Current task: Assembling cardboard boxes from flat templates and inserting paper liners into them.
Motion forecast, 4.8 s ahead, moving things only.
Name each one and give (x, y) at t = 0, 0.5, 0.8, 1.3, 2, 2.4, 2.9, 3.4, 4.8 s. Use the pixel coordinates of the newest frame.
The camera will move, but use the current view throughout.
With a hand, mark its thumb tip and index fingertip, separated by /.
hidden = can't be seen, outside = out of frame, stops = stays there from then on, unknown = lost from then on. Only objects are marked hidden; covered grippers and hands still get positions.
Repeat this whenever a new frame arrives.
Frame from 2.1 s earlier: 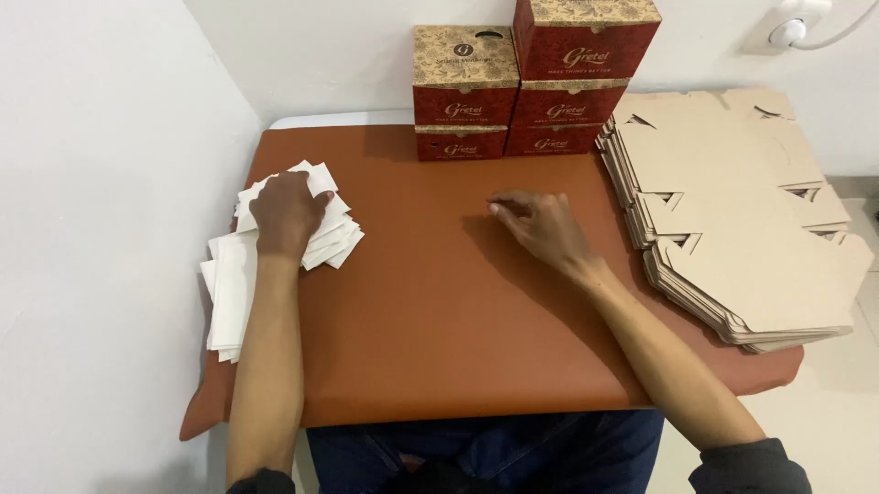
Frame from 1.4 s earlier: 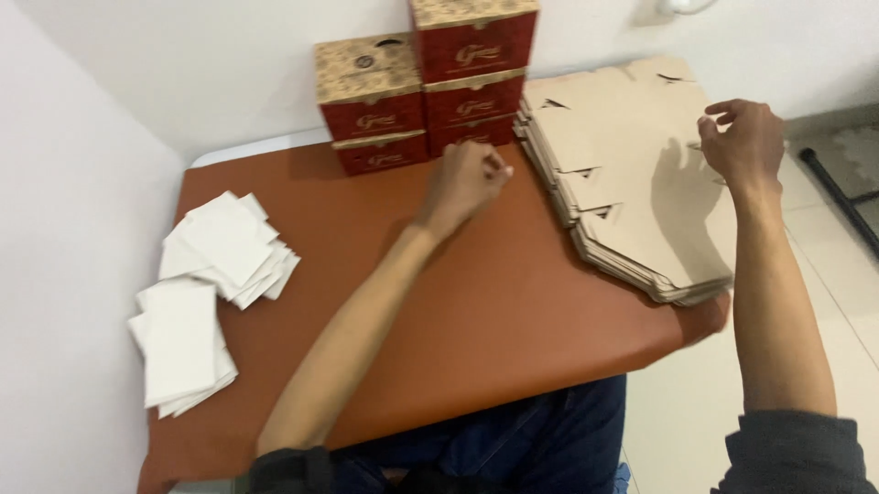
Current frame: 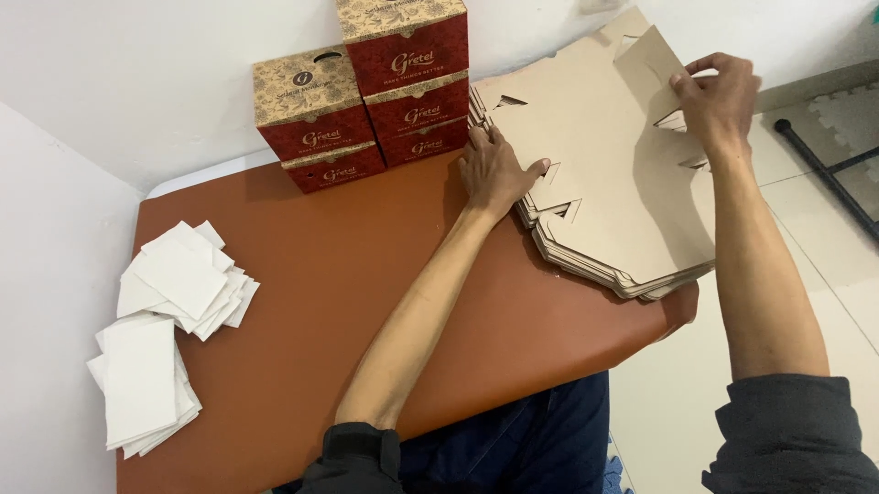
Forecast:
flat cardboard box template: (611, 154) (609, 154) (628, 143) (670, 143) (437, 271) (410, 305) (401, 297) (391, 301) (384, 297)
left hand: (549, 163)/(491, 131) (551, 161)/(495, 132) (549, 151)/(498, 129) (541, 130)/(529, 167) (324, 262)/(337, 237) (312, 290)/(306, 290) (309, 271)/(285, 268) (367, 391)/(315, 359) (393, 420)/(354, 368)
right hand: (675, 76)/(680, 77) (682, 64)/(682, 61) (715, 38)/(718, 41) (808, 39)/(803, 45) (542, 206)/(545, 181) (469, 236)/(474, 217) (459, 235)/(465, 207) (479, 366)/(512, 318) (424, 407)/(415, 357)

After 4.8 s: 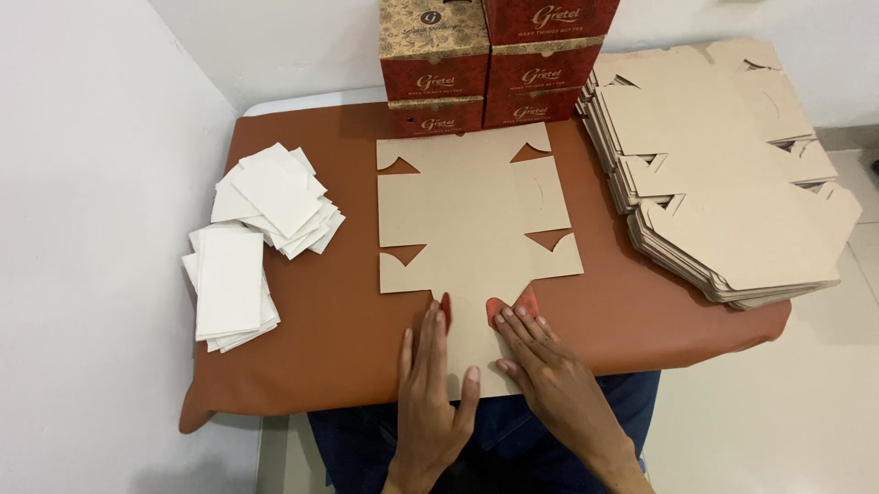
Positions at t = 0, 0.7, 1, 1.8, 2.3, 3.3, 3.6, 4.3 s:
left hand: (474, 369)/(443, 312) (484, 362)/(474, 319) (431, 340)/(417, 299) (471, 369)/(455, 362) (469, 373)/(453, 360) (464, 372)/(458, 359) (428, 331)/(431, 319) (418, 296)/(379, 261)
right hand: (496, 364)/(496, 315) (497, 353)/(500, 310) (559, 327)/(583, 287) (514, 366)/(526, 354) (511, 363)/(523, 346) (518, 273)/(533, 225) (510, 286)/(498, 246) (501, 289)/(496, 251)

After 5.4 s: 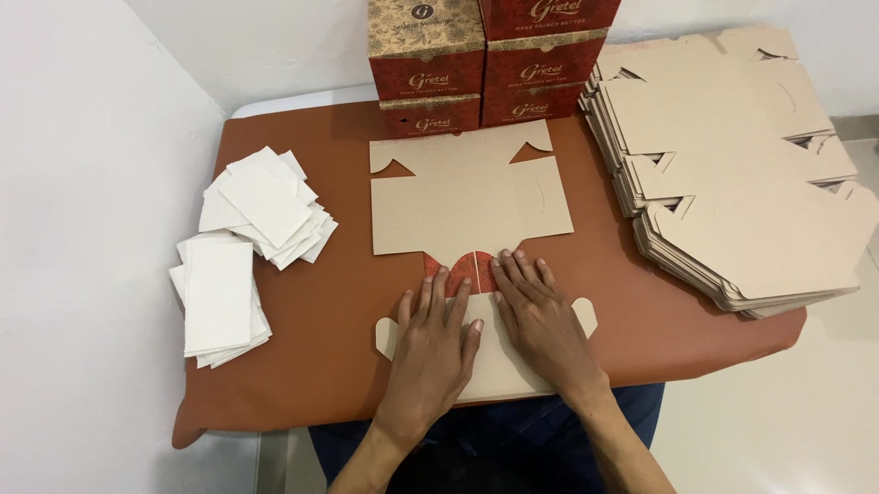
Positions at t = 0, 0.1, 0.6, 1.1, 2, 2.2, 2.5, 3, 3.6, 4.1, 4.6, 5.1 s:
flat cardboard box template: (474, 252) (474, 253) (473, 259) (475, 263) (486, 301) (487, 287) (483, 297) (485, 289) (481, 228) (474, 194) stops
left hand: (479, 322)/(466, 279) (479, 319)/(468, 280) (423, 303)/(433, 238) (382, 288)/(410, 274) (405, 314)/(412, 305) (410, 301)/(420, 291) (404, 307)/(415, 299) (401, 333)/(425, 322) (413, 249)/(402, 251) (415, 178)/(398, 155) (419, 192)/(399, 156) (438, 220)/(397, 149)
right hand: (497, 297)/(491, 259) (497, 297)/(492, 260) (528, 288)/(517, 238) (587, 299)/(560, 265) (575, 290)/(563, 278) (573, 288)/(557, 255) (564, 348)/(545, 332) (570, 353)/(566, 349) (566, 207)/(571, 196) (537, 157)/(559, 141) (529, 167)/(547, 147) (508, 199)/(546, 139)

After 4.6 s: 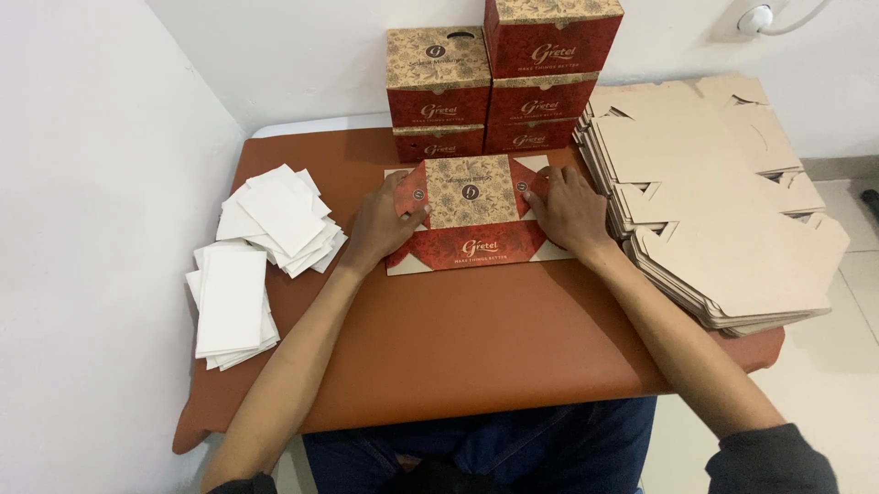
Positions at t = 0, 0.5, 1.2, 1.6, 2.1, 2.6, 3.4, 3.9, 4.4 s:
flat cardboard box template: (475, 220) (475, 217) (477, 225) (477, 230) (479, 227) (475, 229) (482, 264) (468, 277) (451, 266)
left hand: (427, 211)/(409, 177) (444, 236)/(408, 170) (415, 244)/(430, 235) (392, 261)/(430, 253) (464, 248)/(464, 228) (488, 273)/(460, 245) (487, 313)/(466, 272) (454, 284)/(438, 263) (462, 267)/(445, 230)
right hand: (528, 192)/(545, 174) (509, 220)/(545, 166) (551, 234)/(525, 225) (581, 237)/(518, 245) (547, 227)/(519, 244) (518, 206)/(493, 196) (513, 218)/(469, 219) (532, 240)/(522, 252) (534, 274)/(519, 303)

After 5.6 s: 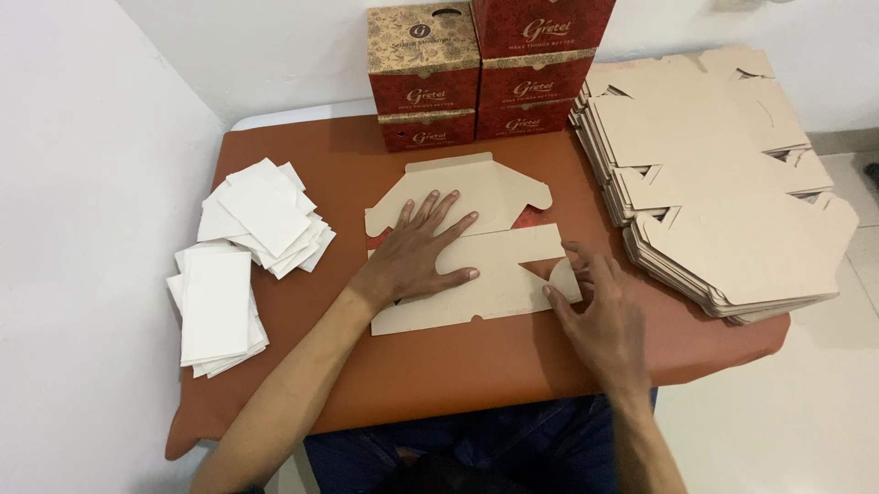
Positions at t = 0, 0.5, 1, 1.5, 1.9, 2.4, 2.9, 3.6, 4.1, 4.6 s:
left hand: (478, 273)/(478, 216) (474, 269)/(477, 216) (476, 269)/(478, 218) (447, 247)/(454, 197) (361, 287)/(350, 289) (437, 326)/(400, 278) (490, 341)/(469, 292) (452, 319)/(426, 273) (438, 331)/(410, 290) (435, 325)/(444, 289)
right hand: (546, 291)/(565, 250) (485, 327)/(481, 283) (484, 314)/(476, 291) (481, 305)/(471, 289) (485, 308)/(476, 291) (489, 311)/(478, 283) (489, 313)/(483, 284) (511, 310)/(509, 261) (548, 302)/(523, 275) (508, 327)/(508, 264)

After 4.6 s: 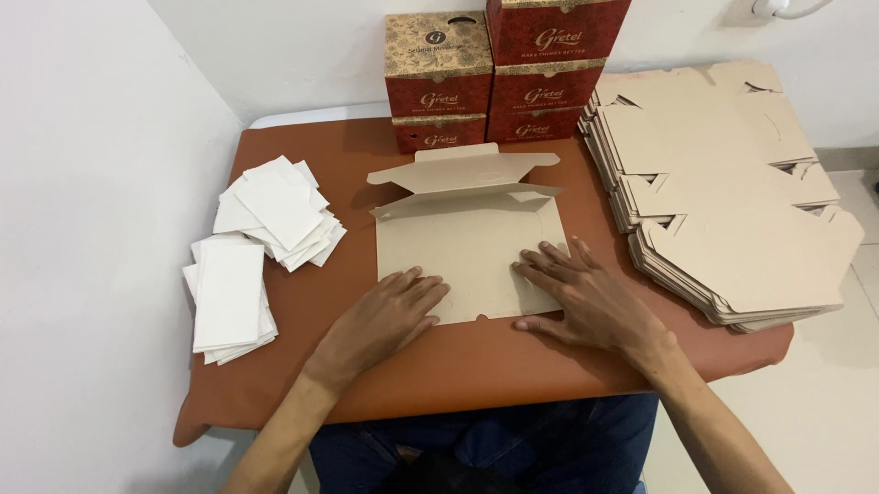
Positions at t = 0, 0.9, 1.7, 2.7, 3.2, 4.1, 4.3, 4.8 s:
flat cardboard box template: (470, 236) (467, 227) (468, 216) (467, 224) (469, 248) (475, 255) stops
left hand: (439, 323)/(449, 289) (439, 283)/(445, 263) (447, 262)/(460, 250) (454, 282)/(467, 268) (481, 364)/(488, 333) (460, 311)/(476, 286) (461, 312)/(477, 288) (462, 310)/(475, 281)
right hand: (510, 327)/(512, 266) (511, 287)/(520, 266) (506, 250)/(491, 249) (517, 270)/(524, 273) (531, 252)/(524, 213) (518, 247)/(513, 189) (498, 237)/(516, 183) (485, 270)/(483, 238)

